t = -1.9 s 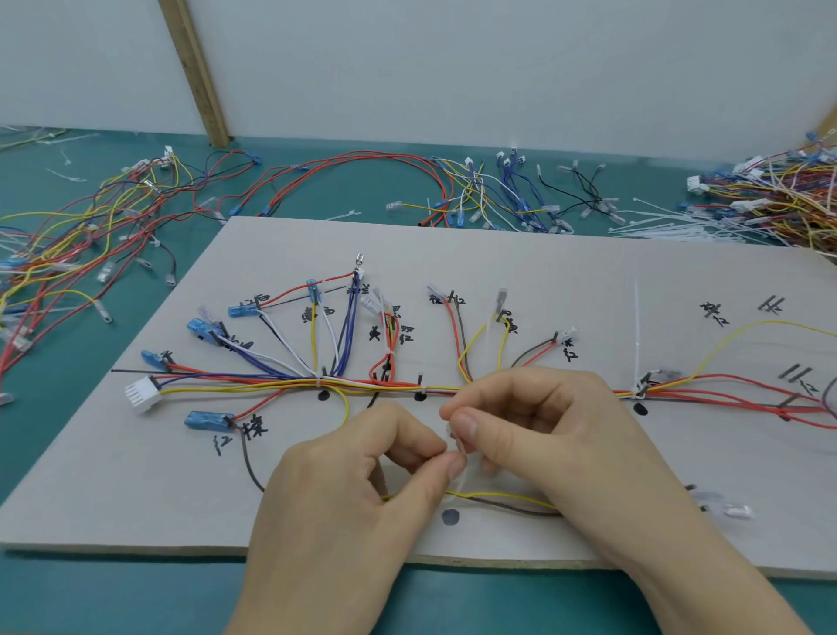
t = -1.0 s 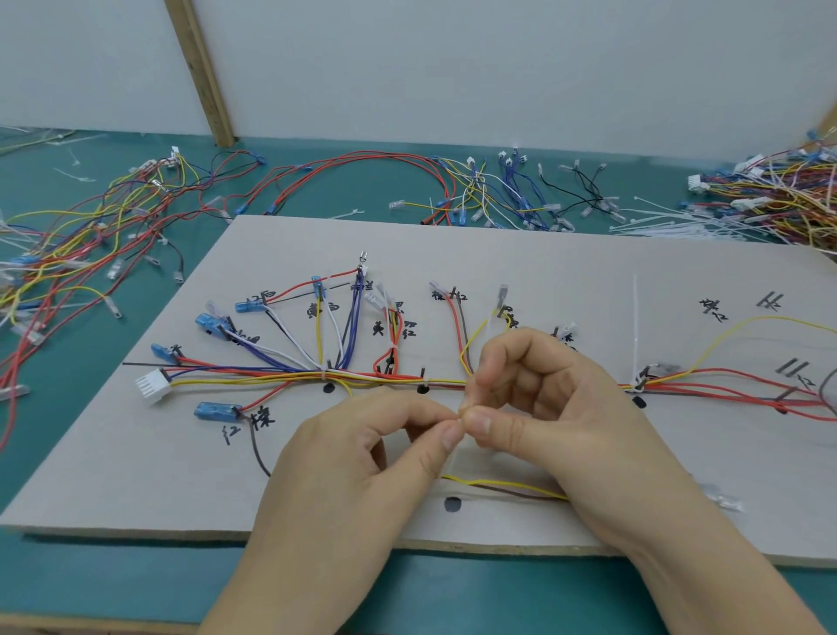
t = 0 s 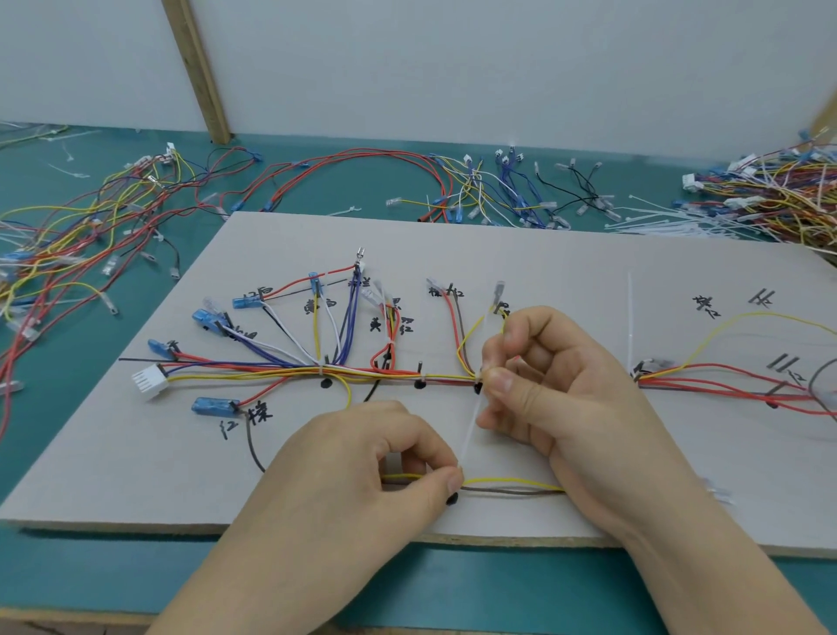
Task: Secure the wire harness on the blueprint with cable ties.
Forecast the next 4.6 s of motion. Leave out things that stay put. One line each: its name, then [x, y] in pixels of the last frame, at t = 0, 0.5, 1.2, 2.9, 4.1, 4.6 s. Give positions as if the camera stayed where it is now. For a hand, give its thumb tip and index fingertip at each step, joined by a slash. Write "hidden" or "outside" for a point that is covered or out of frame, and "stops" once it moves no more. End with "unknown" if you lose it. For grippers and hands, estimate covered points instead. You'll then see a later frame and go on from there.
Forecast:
multicolored wire harness: [425, 377] [427, 378] [427, 375] [532, 378] hidden [341, 389]
blueprint board: [455, 371] [455, 371] [455, 371] [532, 374] hidden [477, 355]
left hand: [467, 484]/[488, 435] [466, 507]/[445, 520] [459, 531]/[488, 437] [444, 401]/[481, 401] unknown
right hand: [483, 384]/[512, 365] [503, 365]/[558, 365] [452, 392]/[454, 404] [687, 486]/[631, 336] unknown

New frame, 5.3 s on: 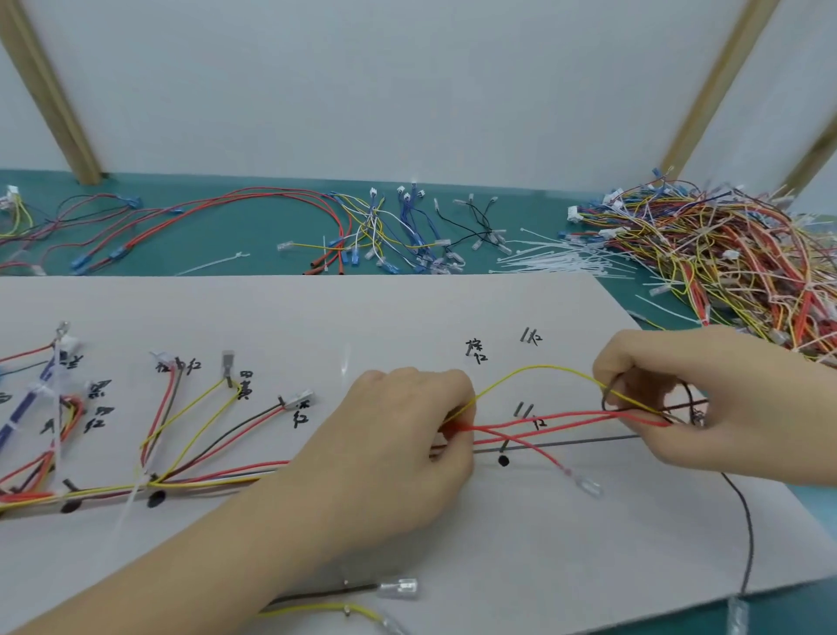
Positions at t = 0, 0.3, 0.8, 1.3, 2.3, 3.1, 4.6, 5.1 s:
multicolored wire harness: [249, 477] [257, 476] [266, 472] [272, 470] stops
left hand: [471, 425]/[460, 438] [483, 466]/[503, 466] [490, 496]/[502, 502] [490, 490]/[500, 511] [502, 458]/[525, 457] [485, 451]/[492, 452] [476, 456]/[495, 463] [489, 447]/[502, 458]
right hand: [627, 427]/[600, 409] [671, 506]/[617, 465] [588, 428]/[600, 439] [564, 343]/[557, 327] [547, 288]/[539, 288] [514, 471]/[516, 478] [529, 459]/[537, 469] [521, 384]/[528, 373]

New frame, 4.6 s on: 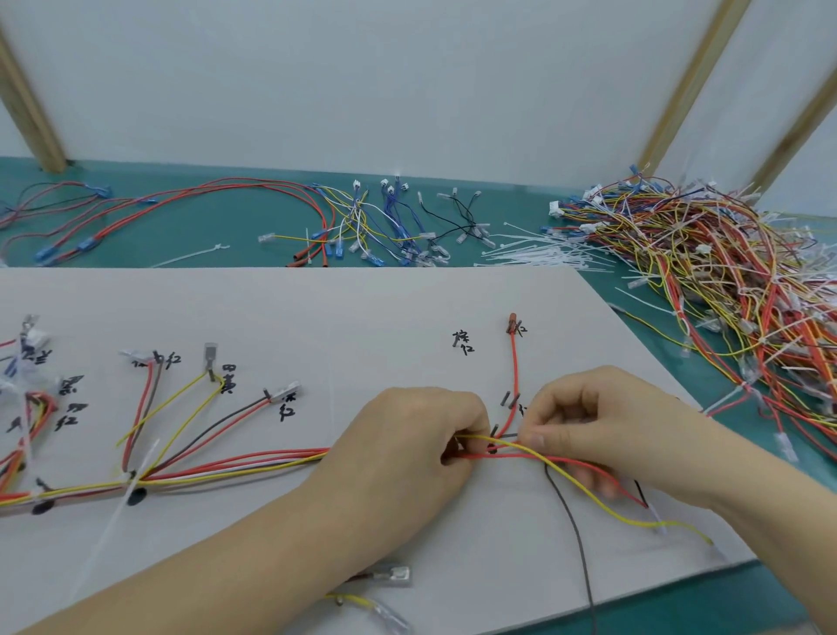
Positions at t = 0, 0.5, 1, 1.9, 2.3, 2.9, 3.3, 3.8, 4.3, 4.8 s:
left hand: [465, 446]/[484, 452] [477, 437]/[491, 447] [483, 435]/[490, 441] [515, 456]/[488, 434] [523, 423]/[485, 486] [479, 440]/[509, 453] [481, 426]/[506, 429] [492, 421]/[517, 420] [488, 419]/[516, 415] [466, 461]/[498, 467]
right hand: [516, 447]/[525, 457] [508, 375]/[515, 363] [497, 382]/[506, 368] [608, 434]/[610, 467] [668, 467]/[646, 489] [683, 536]/[636, 538] [691, 350]/[651, 378] [507, 313]/[510, 307] [452, 323]/[450, 331] [401, 325]/[454, 365]

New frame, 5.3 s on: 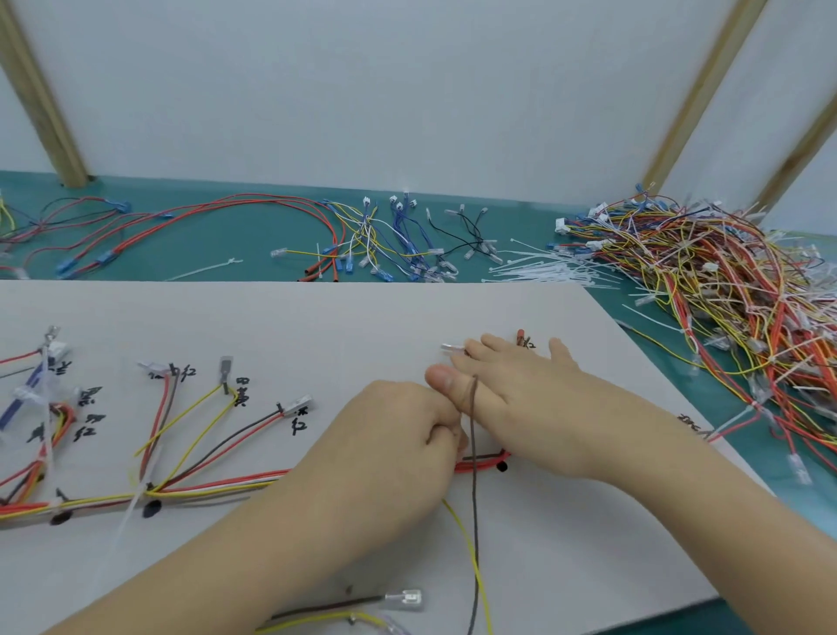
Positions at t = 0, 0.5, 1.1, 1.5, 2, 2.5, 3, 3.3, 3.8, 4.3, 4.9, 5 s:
multicolored wire harness: [262, 483] [262, 481] [267, 478] [264, 478] [264, 481] [270, 480] [279, 479] stops
left hand: [441, 425]/[438, 466] [432, 439]/[499, 406] [469, 428]/[495, 421] [473, 426]/[490, 424] [476, 424]/[490, 405] [485, 437]/[500, 417] [467, 439]/[510, 417] [470, 440]/[516, 426] [479, 435]/[524, 419] stops
right hand: [434, 367]/[445, 390] [463, 439]/[463, 462] [527, 331]/[461, 323] [508, 333]/[446, 344] [507, 368]/[495, 364] [538, 481]/[548, 498] [668, 438]/[655, 434] [696, 459]/[694, 447] [709, 412]/[700, 415] [666, 466]/[663, 460] [697, 433]/[690, 417] [697, 431]/[691, 411]

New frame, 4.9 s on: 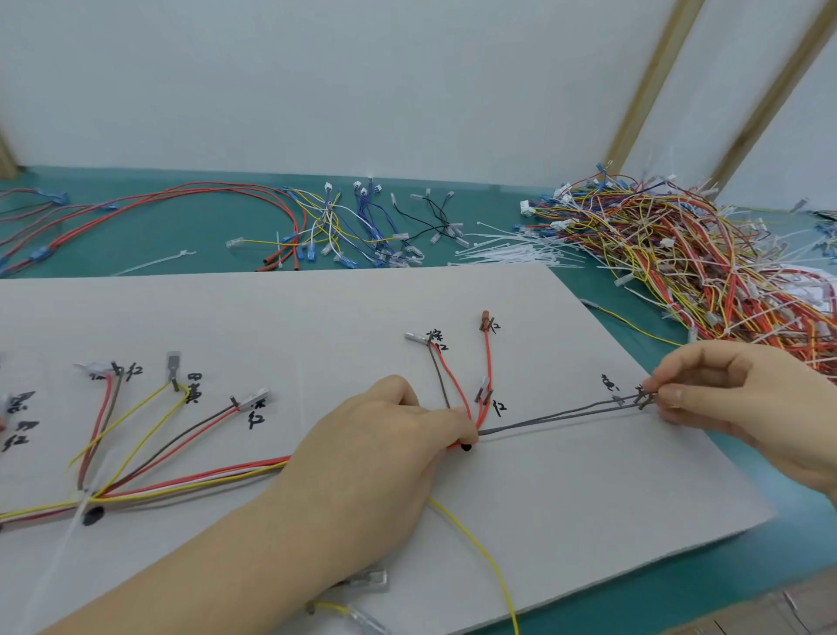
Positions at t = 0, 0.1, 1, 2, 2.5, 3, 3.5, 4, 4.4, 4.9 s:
multicolored wire harness: [235, 471] [237, 472] [230, 476] [241, 473] [251, 469] [257, 467] [262, 466] [269, 465] stops
left hand: [443, 417]/[489, 397] [445, 418]/[490, 396] [426, 405]/[463, 408] [456, 437]/[500, 452] [452, 423]/[478, 424] [454, 433]/[480, 439] [455, 427]/[486, 439] [454, 431]/[485, 442] [450, 430]/[479, 446] [463, 427]/[487, 429]
right hand: [653, 401]/[645, 385] [653, 399]/[646, 380] [685, 339]/[666, 309] [647, 409]/[640, 394] [644, 404]/[635, 404] [648, 392]/[649, 376] [638, 381]/[656, 367] [645, 390]/[641, 380] [642, 388]/[664, 374] [640, 400]/[642, 401]

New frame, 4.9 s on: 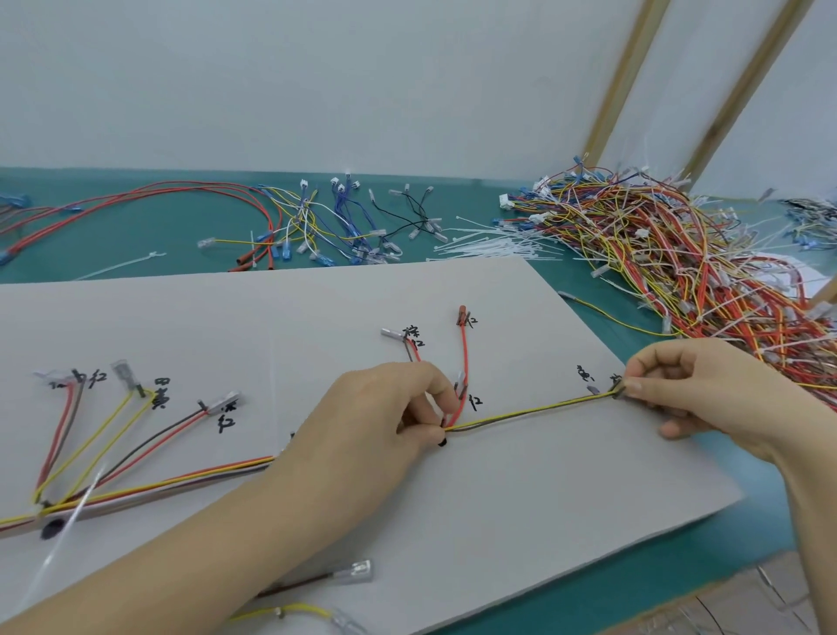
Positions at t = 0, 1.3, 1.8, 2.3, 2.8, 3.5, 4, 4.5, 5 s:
white cable tie: hidden hidden [473, 238] [450, 397] [442, 403] [423, 356] [443, 372] [434, 395] [433, 402]
multicolored wire harness: [235, 470] [198, 477] [198, 477] [194, 483] [189, 483] [194, 481] [208, 476] stops
left hand: [440, 424]/[460, 425] [396, 324]/[409, 312] [418, 354]/[438, 342] [439, 416]/[415, 416] [442, 426]/[416, 411] [421, 413]/[418, 452] [450, 411]/[451, 420] [438, 402]/[427, 393] [438, 394]/[429, 387]
right hand: [617, 390]/[619, 391] [489, 247]/[478, 248] [475, 231]/[470, 233] [444, 360]/[439, 385] [427, 381]/[423, 408] [426, 382]/[409, 363] [430, 396]/[415, 403] stops

